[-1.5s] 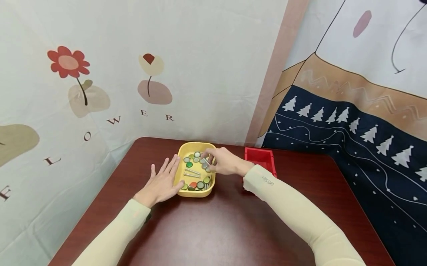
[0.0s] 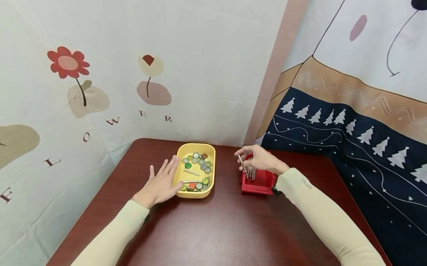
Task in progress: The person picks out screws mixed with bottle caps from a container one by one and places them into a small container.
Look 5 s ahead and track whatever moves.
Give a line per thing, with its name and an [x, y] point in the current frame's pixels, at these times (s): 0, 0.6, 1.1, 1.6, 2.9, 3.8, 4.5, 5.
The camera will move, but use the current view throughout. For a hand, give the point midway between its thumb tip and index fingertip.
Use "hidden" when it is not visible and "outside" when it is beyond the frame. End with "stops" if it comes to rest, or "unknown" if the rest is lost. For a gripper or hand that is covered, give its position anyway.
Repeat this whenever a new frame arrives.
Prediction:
right hand: [232, 160] [243, 158] [243, 161] [242, 161] [201, 176] [194, 183] [189, 178] [191, 177]

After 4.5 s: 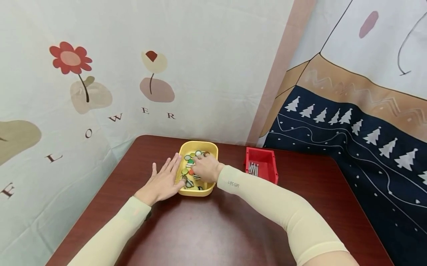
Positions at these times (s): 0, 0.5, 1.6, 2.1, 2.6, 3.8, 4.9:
long silver screw: hidden hidden [203, 162] [210, 161] [220, 161] [251, 158] [252, 160]
right hand: [191, 176] [193, 175] [196, 165] [199, 159] [210, 160] [242, 154] [245, 158]

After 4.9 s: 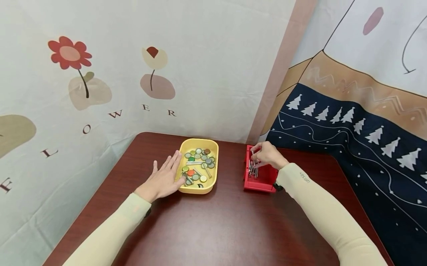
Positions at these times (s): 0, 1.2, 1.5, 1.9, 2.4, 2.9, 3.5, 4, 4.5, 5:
long silver screw: hidden hidden hidden hidden hidden hidden hidden [191, 170] [198, 163] [204, 164]
right hand: [246, 156] [241, 150] [228, 153] [212, 157] [194, 165] [186, 169] [185, 168] [187, 172] [191, 167] [195, 165]

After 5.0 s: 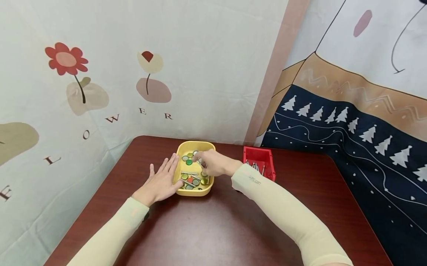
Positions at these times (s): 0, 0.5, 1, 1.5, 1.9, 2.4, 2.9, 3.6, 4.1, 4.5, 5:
long silver screw: [201, 166] [209, 164] [222, 162] [239, 159] [248, 158] [251, 157] [250, 160] [249, 164] hidden hidden hidden
right hand: [192, 167] [199, 164] [213, 163] [229, 159] [238, 157] [243, 157] [243, 159] [242, 159] [240, 154] [231, 155] [212, 162]

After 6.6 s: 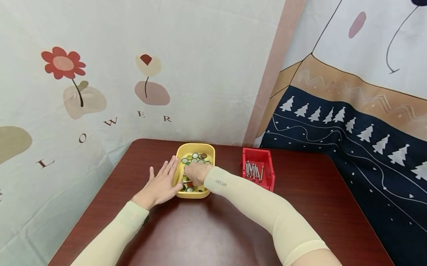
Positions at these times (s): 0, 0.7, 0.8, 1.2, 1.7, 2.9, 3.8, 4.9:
long silver screw: hidden hidden hidden hidden [193, 170] [207, 164] [239, 164] [249, 165]
right hand: [186, 181] [183, 178] [184, 180] [185, 182] [187, 174] [200, 164] [231, 162] [241, 163]

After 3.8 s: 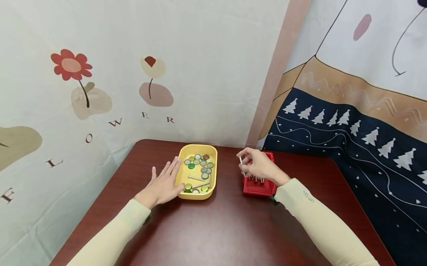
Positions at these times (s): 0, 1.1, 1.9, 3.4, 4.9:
long silver screw: [242, 166] [251, 167] [250, 172] hidden hidden
right hand: [233, 163] [243, 164] [243, 160] [199, 174] [183, 181]

